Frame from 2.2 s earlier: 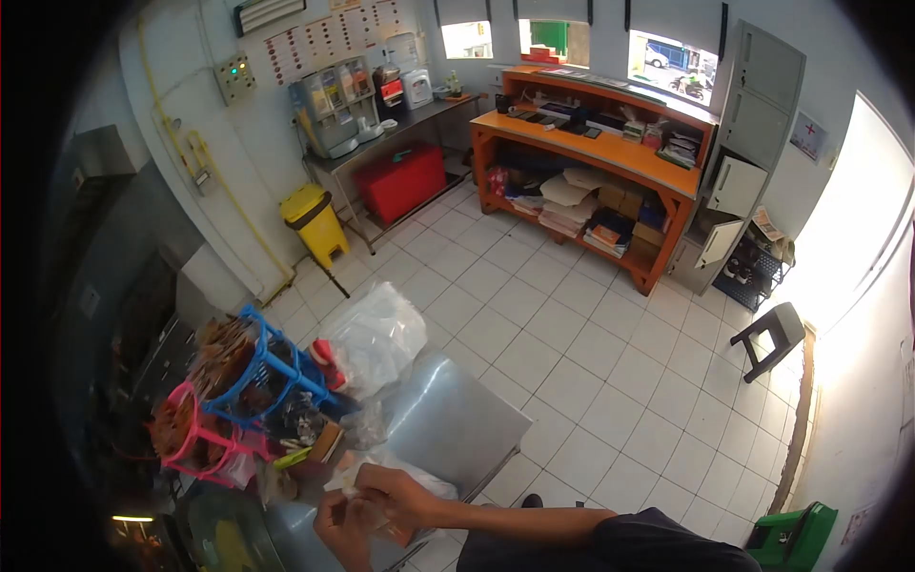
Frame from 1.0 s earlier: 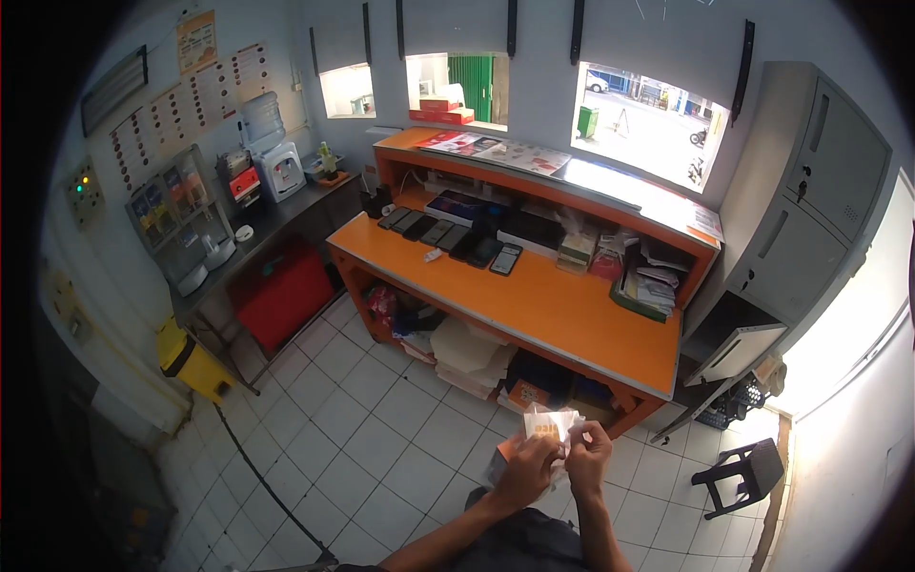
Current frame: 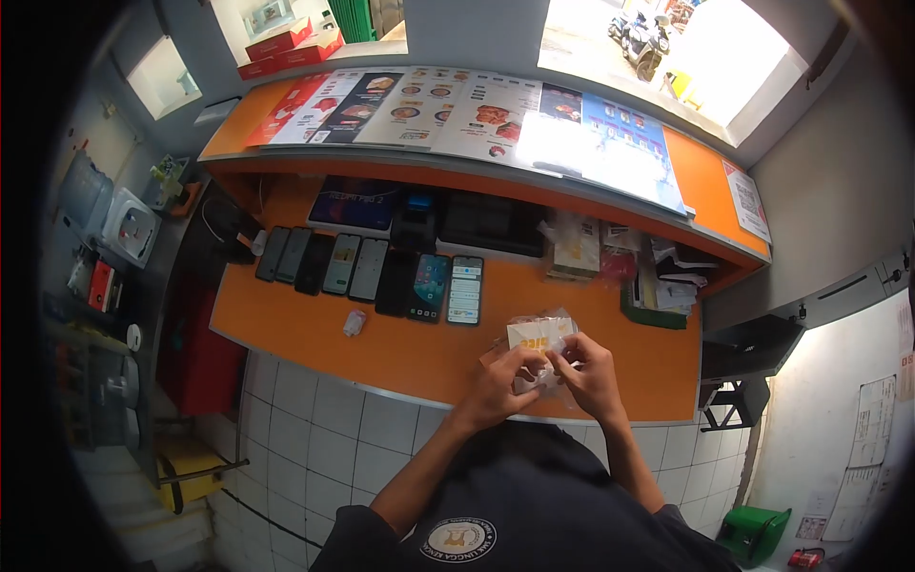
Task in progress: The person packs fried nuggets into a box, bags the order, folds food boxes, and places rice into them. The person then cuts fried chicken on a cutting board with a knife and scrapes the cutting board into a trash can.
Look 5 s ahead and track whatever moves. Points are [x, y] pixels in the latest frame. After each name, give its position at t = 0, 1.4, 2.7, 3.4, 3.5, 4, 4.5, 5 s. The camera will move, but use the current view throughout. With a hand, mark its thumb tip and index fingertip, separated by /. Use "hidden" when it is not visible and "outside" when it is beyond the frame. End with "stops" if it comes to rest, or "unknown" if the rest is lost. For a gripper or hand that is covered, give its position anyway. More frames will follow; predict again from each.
food box in clear plastic bag: [535, 352] [542, 351] [546, 340] [556, 334] [558, 336] [558, 354] [554, 349] [546, 342]
left hand: [543, 383]/[542, 370] [538, 352]/[533, 352] [542, 365]/[542, 362] [555, 354]/[566, 329] [554, 365]/[565, 339] [567, 383]/[568, 364] [557, 388]/[559, 376] [562, 390]/[562, 383]
right hand: [551, 355]/[557, 353] [564, 358]/[560, 355] [561, 356]/[552, 352] [563, 365]/[566, 352] [568, 369]/[569, 355] [572, 380]/[573, 377] [559, 378]/[565, 376] [570, 382]/[585, 359]

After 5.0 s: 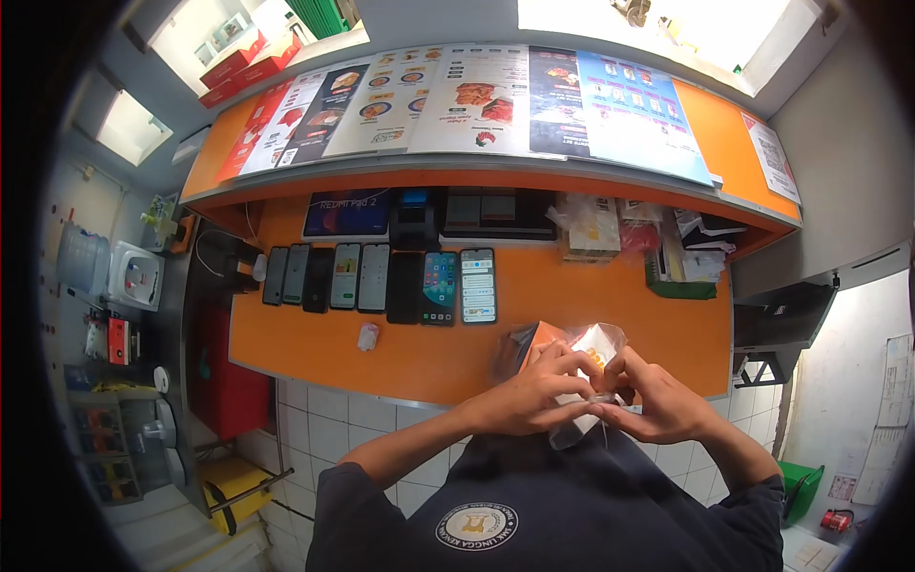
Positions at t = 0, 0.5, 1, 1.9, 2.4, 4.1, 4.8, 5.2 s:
food box in clear plastic bag: [566, 366] [588, 380] [621, 409] hidden hidden hidden hidden hidden
left hand: [587, 416]/[587, 407] [594, 383]/[585, 371] [665, 427]/[662, 411] [746, 570]/[743, 567] outside unknown
right hand: [595, 415]/[611, 385] [602, 379]/[615, 356] [666, 468]/[671, 467] outside outside unknown

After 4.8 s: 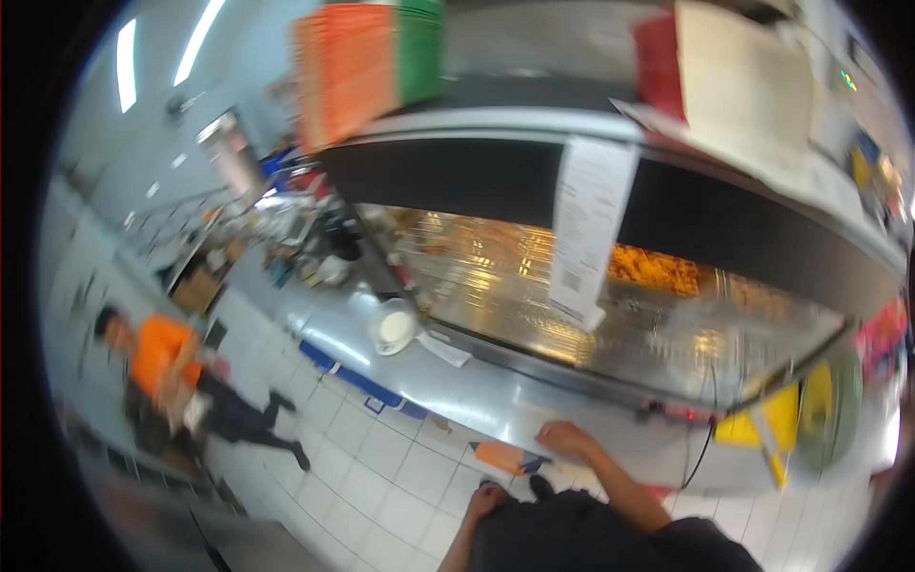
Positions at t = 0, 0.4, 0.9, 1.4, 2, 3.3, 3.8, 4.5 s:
purple food box, white inside: hidden hidden [514, 445] [493, 411] stops
left hand: [501, 490]/[500, 490] [463, 457]/[462, 458] [479, 488]/[485, 482] [488, 441]/[495, 427] [487, 435]/[492, 418] [493, 451]/[513, 432] [494, 445]/[508, 430] [456, 388]/[460, 365]
right hand: [537, 440]/[545, 441] [531, 437]/[538, 436] [481, 516]/[479, 517] [504, 460]/[503, 459] [496, 455]/[501, 456] [499, 458]/[498, 456] [491, 474]/[487, 474] [459, 534]/[457, 534]

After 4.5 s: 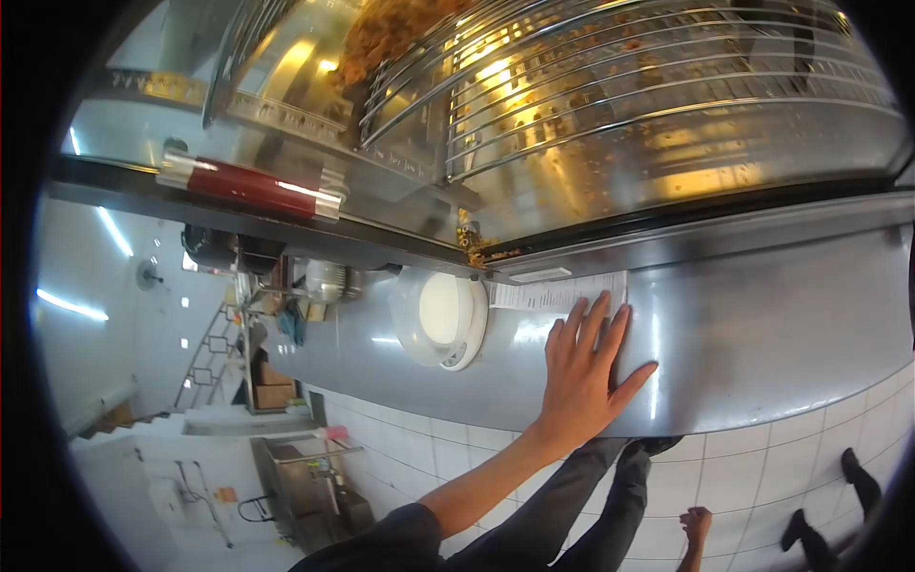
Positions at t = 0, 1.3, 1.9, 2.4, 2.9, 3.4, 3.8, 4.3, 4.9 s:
short white paper receipt: [558, 295] [549, 323] [563, 335] [564, 339] [562, 340] [555, 346] stops
left hand: [644, 371]/[626, 315] [580, 345]/[540, 317] [585, 331]/[523, 298] [576, 340]/[511, 291] [576, 327]/[496, 278] [686, 485]/[689, 468] [706, 400]/[729, 366] [711, 398]/[737, 374] [717, 384]/[744, 362]
right hand: [690, 510]/[687, 510] [606, 356]/[613, 387] [613, 381]/[619, 360] [626, 390]/[626, 380] [624, 394]/[621, 388] [696, 445]/[693, 447] [724, 399]/[719, 389] [725, 401]/[719, 390] [720, 388]/[714, 384]

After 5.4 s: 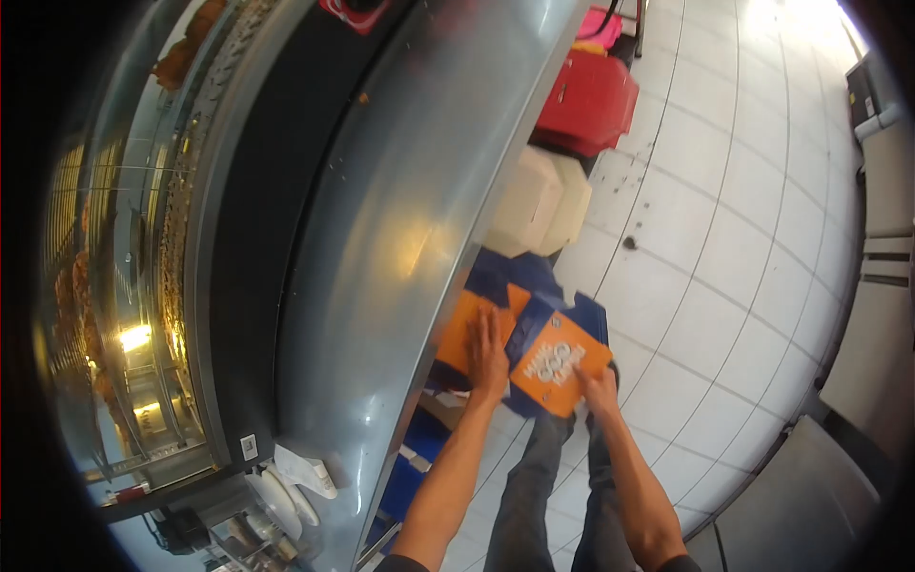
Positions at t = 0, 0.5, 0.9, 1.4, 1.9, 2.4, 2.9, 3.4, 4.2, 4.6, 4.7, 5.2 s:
orange and navy food box, white inside: hidden hidden hidden hidden [289, 336] [270, 429] stops
orange and navy food box, white inside: hidden hidden hidden hidden hidden hidden [299, 105] [278, 280] [266, 302] stops
orange and navy food box, white inside: [558, 357] [598, 490] [296, 511] [320, 314] [199, 151] hidden hidden outside [342, 12] stops
wrapped white rice ball: hidden hidden hidden hidden hidden hidden hidden hidden hidden hidden [132, 510] [163, 448]
left hand: [501, 346]/[494, 312] outside/[528, 517] outside/[224, 544] [268, 444]/[233, 397] [183, 436]/[182, 402] unknown
right hand: [573, 367]/[572, 369] outside unknown

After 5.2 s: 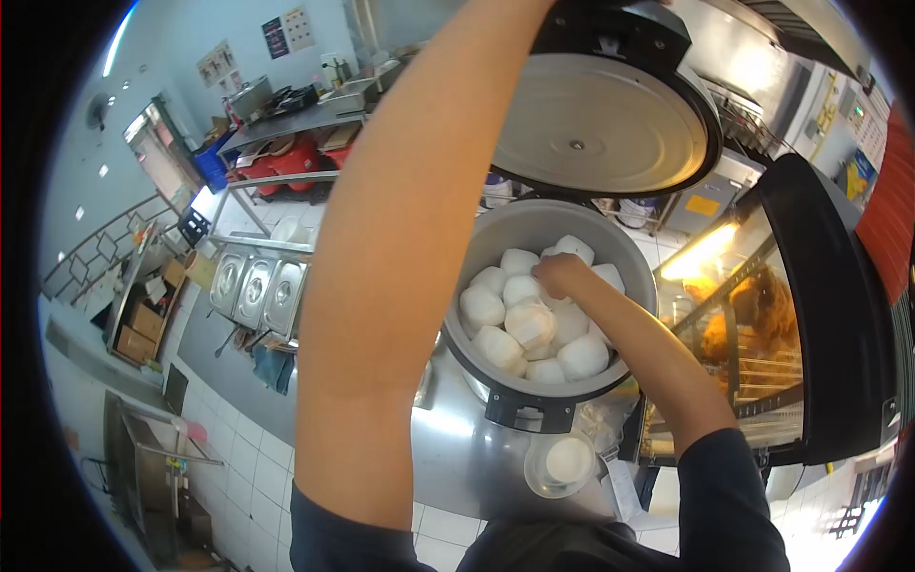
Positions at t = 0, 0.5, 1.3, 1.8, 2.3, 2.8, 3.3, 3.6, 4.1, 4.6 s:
rice cooker lid: [583, 129] [615, 145] hidden hidden [602, 131] [607, 147] [621, 331] hidden hidden hidden
wrapped white rice ball: [558, 286] [607, 396] hidden hidden hidden [672, 493] stops
wrapped white rice ball: [522, 290] [522, 290] [522, 290] [516, 294] [509, 299] [501, 306] [698, 548] [730, 503] [761, 502] [774, 491]
wrapped white rice ball: [482, 306] [482, 306] [482, 306] [482, 306] [472, 295] [479, 276] [696, 528] [731, 493] [775, 481] [772, 477]
left hand: outside/[640, 5] [696, 5]/outside unknown
right hand: [555, 284]/[542, 278] [598, 418]/[616, 388] unknown

